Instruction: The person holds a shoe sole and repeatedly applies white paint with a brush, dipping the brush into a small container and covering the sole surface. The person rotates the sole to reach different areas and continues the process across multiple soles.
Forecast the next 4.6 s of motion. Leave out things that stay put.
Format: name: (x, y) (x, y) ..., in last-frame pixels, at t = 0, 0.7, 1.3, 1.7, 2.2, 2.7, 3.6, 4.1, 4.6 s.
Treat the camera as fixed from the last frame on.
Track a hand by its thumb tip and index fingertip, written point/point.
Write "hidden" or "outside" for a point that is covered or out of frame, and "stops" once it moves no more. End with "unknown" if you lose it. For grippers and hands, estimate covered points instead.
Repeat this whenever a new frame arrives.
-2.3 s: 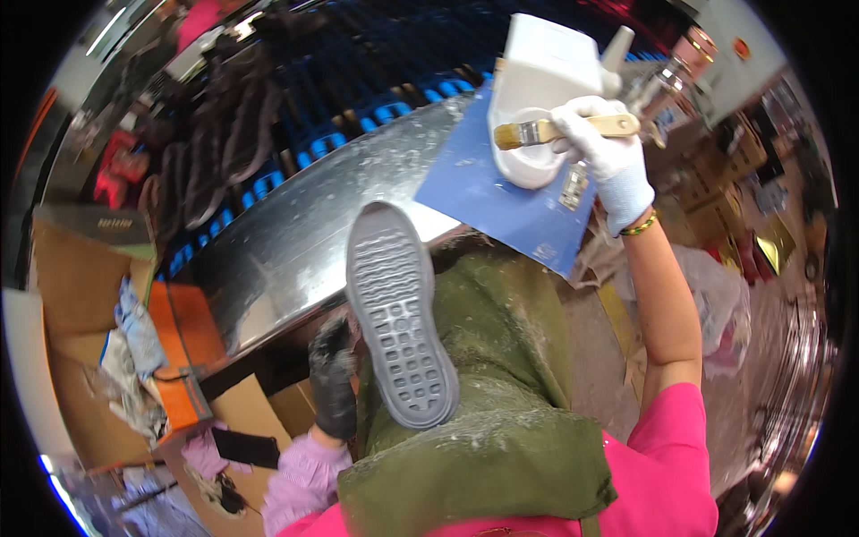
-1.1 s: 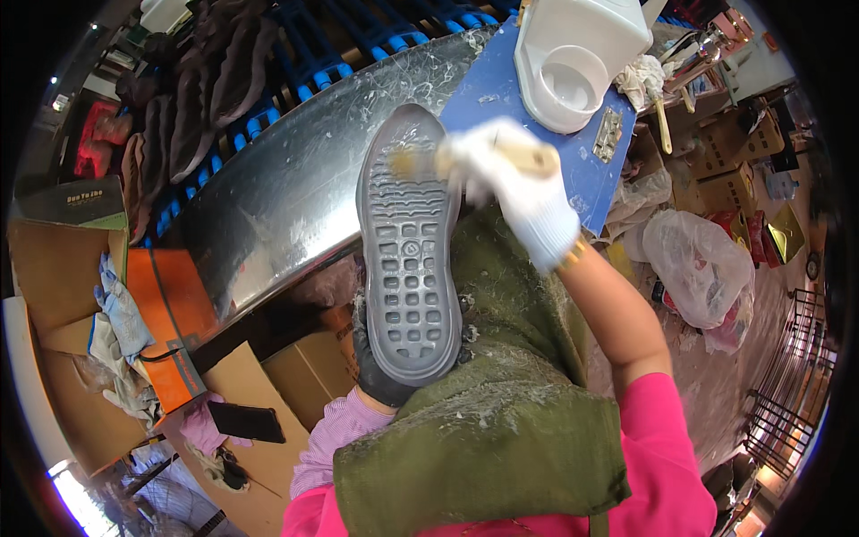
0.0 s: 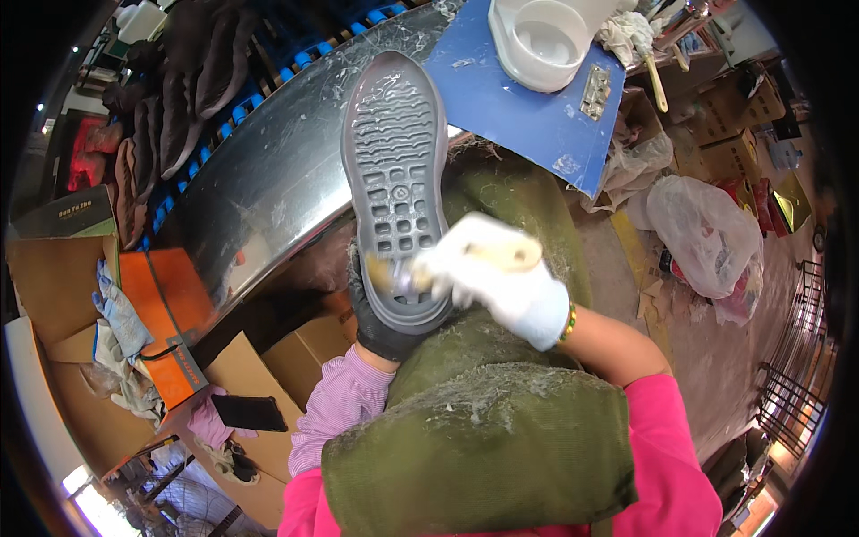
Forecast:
wooden-handled paint brush: (450, 266) (596, 39) (515, 58) (630, 51) (447, 122) (457, 64) (493, 265) (518, 241) (573, 241)
gray rubber shoe sole: (399, 195) (399, 182) (419, 200) (424, 197) (432, 217) (419, 221) (405, 203) (366, 190) (354, 192)
left hand: (368, 239)/(421, 223) (344, 208)/(413, 186) (374, 221)/(436, 195) (382, 220)/(441, 193) (416, 238)/(464, 214) (377, 235)/(440, 206) (363, 215)/(415, 185) (340, 225)/(355, 188) (358, 249)/(394, 235)
right hand: (438, 258)/(436, 262) (584, 34)/(581, 24) (520, 47)/(503, 48) (629, 46)/(617, 39) (448, 133)/(444, 129) (432, 80)/(428, 71) (483, 252)/(481, 250) (495, 221)/(497, 226) (534, 232)/(542, 241)

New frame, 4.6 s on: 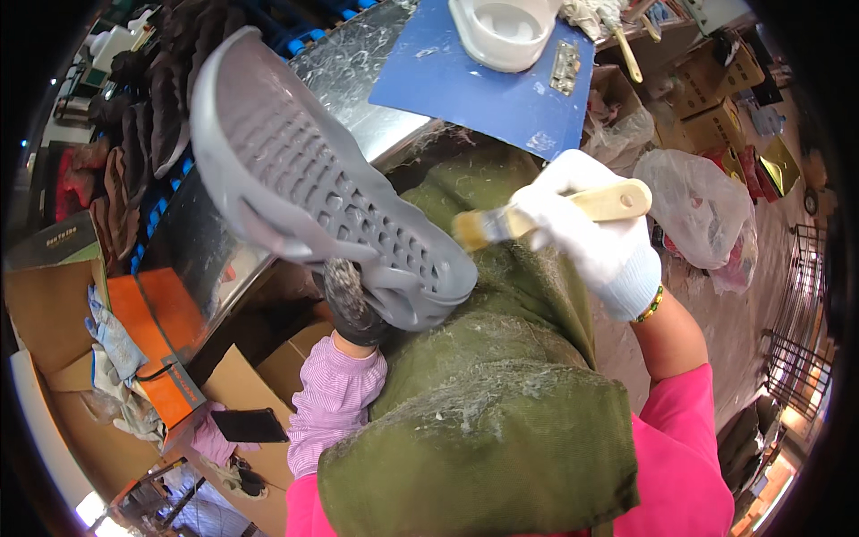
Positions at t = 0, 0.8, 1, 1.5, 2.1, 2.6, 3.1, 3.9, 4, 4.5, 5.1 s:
wooden-handled paint brush: (550, 213) (241, 291) (239, 247) (338, 119) (450, 3) outside outside outside outside outside outside
gray rubber shoe sole: (329, 195) (413, 216) (435, 276) (401, 268) (358, 243) (342, 237) (306, 123) (325, 59) (336, 57) (329, 66) (298, 96)
left hand: (338, 252)/(373, 234) (391, 281)/(426, 257) (395, 285)/(444, 260) (342, 273)/(406, 230) (326, 297)/(362, 257) (326, 287)/(357, 260) (261, 184)/(309, 134) (271, 95)/(314, 69) (280, 91)/(324, 65) (278, 101)/(313, 73) (248, 126)/(302, 103)
right hand: (507, 209)/(518, 218) (272, 322)/(254, 320) (269, 283)/(258, 280) (312, 128)/(300, 125) outside outside outside unknown

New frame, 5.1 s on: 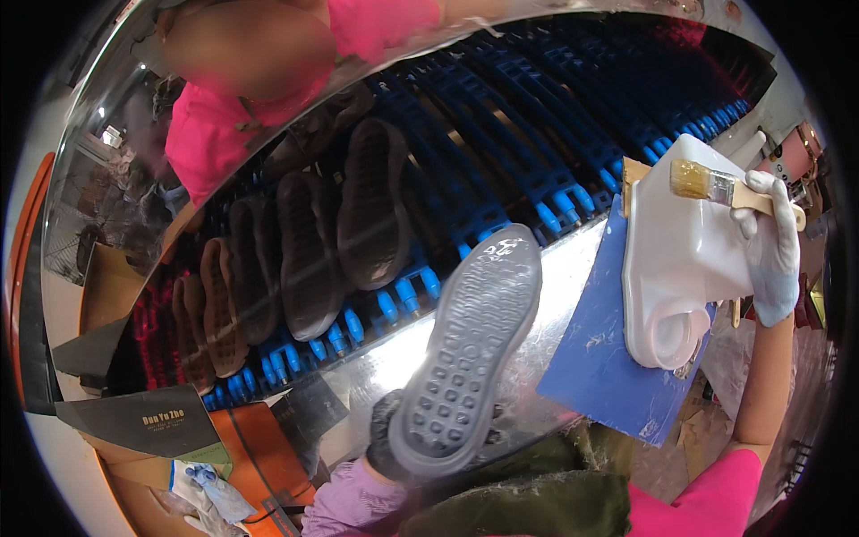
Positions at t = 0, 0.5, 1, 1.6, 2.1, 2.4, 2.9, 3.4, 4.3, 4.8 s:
wooden-handled paint brush: (735, 195) (732, 195) (735, 183) (734, 178) (727, 163) (721, 155) (704, 145) (695, 150) (716, 160) (724, 350)
gray rubber shoe sole: (467, 352) (463, 336) (463, 336) (463, 336) (463, 336) (448, 346) (442, 472) hidden hidden hidden
gray rubber shoe sole: outside outside outside outside outside outside outside outside (352, 271) (416, 423)
left hand: (414, 378)/(472, 364) (325, 224)/(333, 200) (585, 9)/(602, 31) (380, 146)/(368, 134) (358, 171)/(346, 136) (416, 430)/(393, 391) outside/(408, 504) unknown
right hand: (778, 195)/(748, 177) (783, 211)/(755, 183) (773, 197)/(749, 174) (769, 186)/(744, 163) (756, 169)/(734, 147) (741, 151)/(719, 132) (715, 134)/(697, 124) (707, 139)/(689, 130) (733, 152)/(712, 128) (725, 344)/(718, 327)

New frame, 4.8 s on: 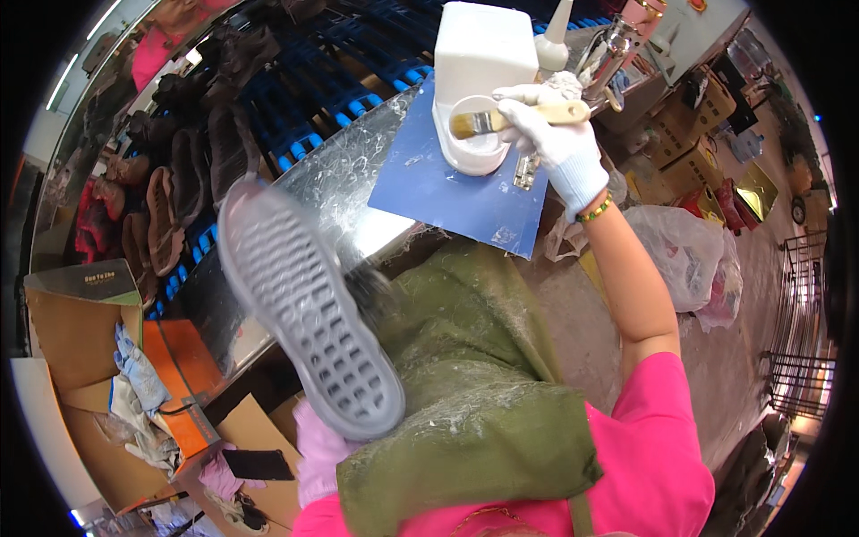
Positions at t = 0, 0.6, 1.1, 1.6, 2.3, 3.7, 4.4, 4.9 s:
wooden-handled paint brush: (518, 118) (502, 171) (386, 362) (370, 267) (401, 336) (561, 134) (471, 310) (380, 216)
gray rubber shoe sole: (309, 309) (357, 281) (357, 286) (360, 296) (359, 272) (377, 284) (382, 302) (364, 317)
left hand: (265, 304)/(292, 272) (326, 319)/(365, 289) (355, 338)/(385, 310) (334, 335)/(373, 307) (325, 321)/(366, 295) (348, 291)/(391, 263) (367, 313)/(414, 289) (342, 327)/(388, 304)
right hand: (505, 106)/(501, 103) (518, 149)/(501, 149) (378, 355)/(381, 358) (363, 254)/(360, 253) (398, 331)/(397, 332) (565, 123)/(547, 119) (458, 315)/(457, 313) (368, 226)/(360, 216)

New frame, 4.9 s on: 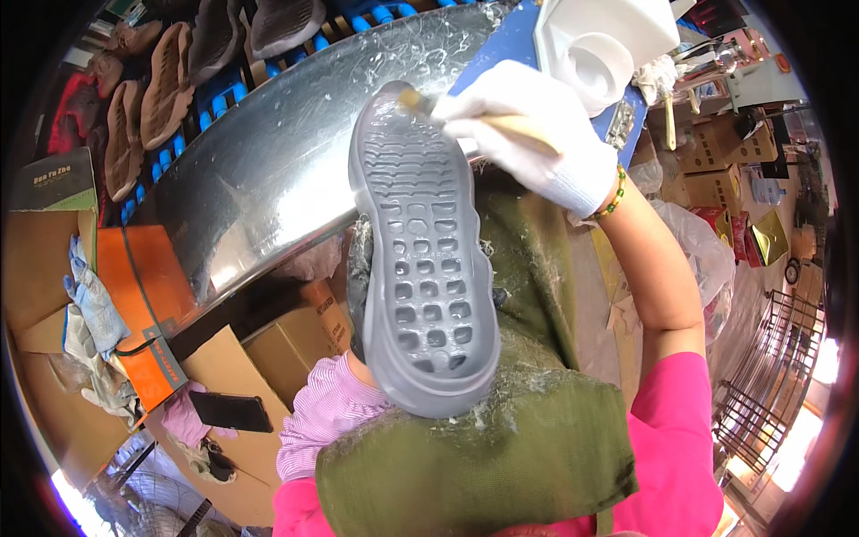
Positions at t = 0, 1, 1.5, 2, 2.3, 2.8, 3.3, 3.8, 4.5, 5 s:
wooden-handled paint brush: (479, 121) (529, 331) (586, 232) (604, 247) (587, 205) (539, 62) (484, 57) (445, 95) (661, 32) (647, 73)
gray rubber shoe sole: (421, 248) (420, 195) (401, 206) (364, 169) (452, 217) (453, 225) (418, 237) (405, 251) (430, 249) (425, 235)
left hand: (385, 257)/(451, 236) (386, 219)/(439, 190) (345, 212)/(418, 185) (358, 238)/(374, 195) (415, 226)/(465, 199) (429, 231)/(485, 197) (377, 257)/(430, 224) (366, 267)/(415, 232) (403, 276)/(451, 240) (408, 276)/(456, 235)
right hand: (458, 128)/(449, 113) (521, 328)/(517, 324) (550, 253)/(542, 238) (576, 245)/(578, 251) (560, 205)/(554, 216) (489, 68)/(493, 62) (452, 78)/(452, 66) (428, 120)/(415, 102) (586, 11)/outside (585, 98)/(592, 80)

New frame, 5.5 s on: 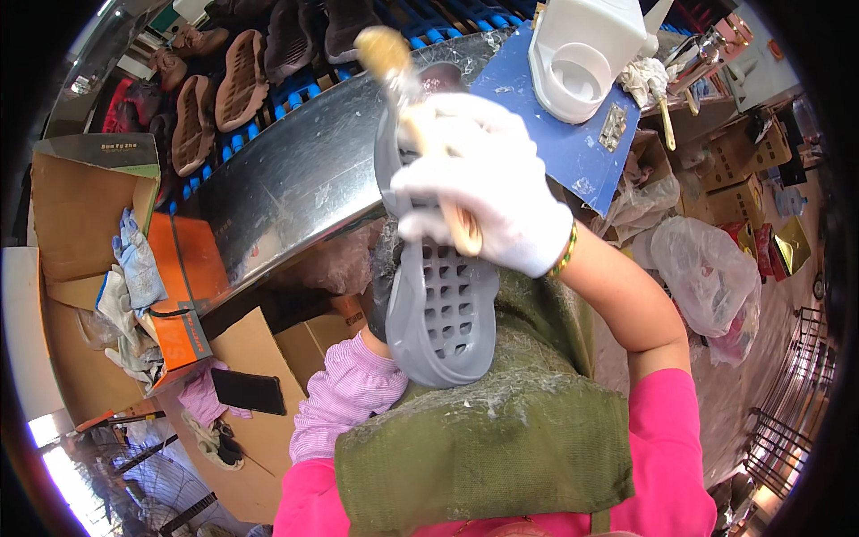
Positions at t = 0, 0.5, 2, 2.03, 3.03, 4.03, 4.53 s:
wooden-handled paint brush: (423, 138) (559, 122) outside outside outside outside outside
gray rubber shoe sole: (438, 248) (426, 216) (690, 168) (685, 167) (682, 161) (659, 165) (658, 167)
left hand: (417, 223)/(464, 203) (394, 232)/(454, 214) (627, 201)/(644, 215) (626, 200)/(642, 215) (617, 190)/(652, 208) (599, 200)/(631, 221) (596, 202)/(628, 217)
right hand: (417, 218)/(410, 184) (507, 190)/(526, 159) outside outside outside outside outside

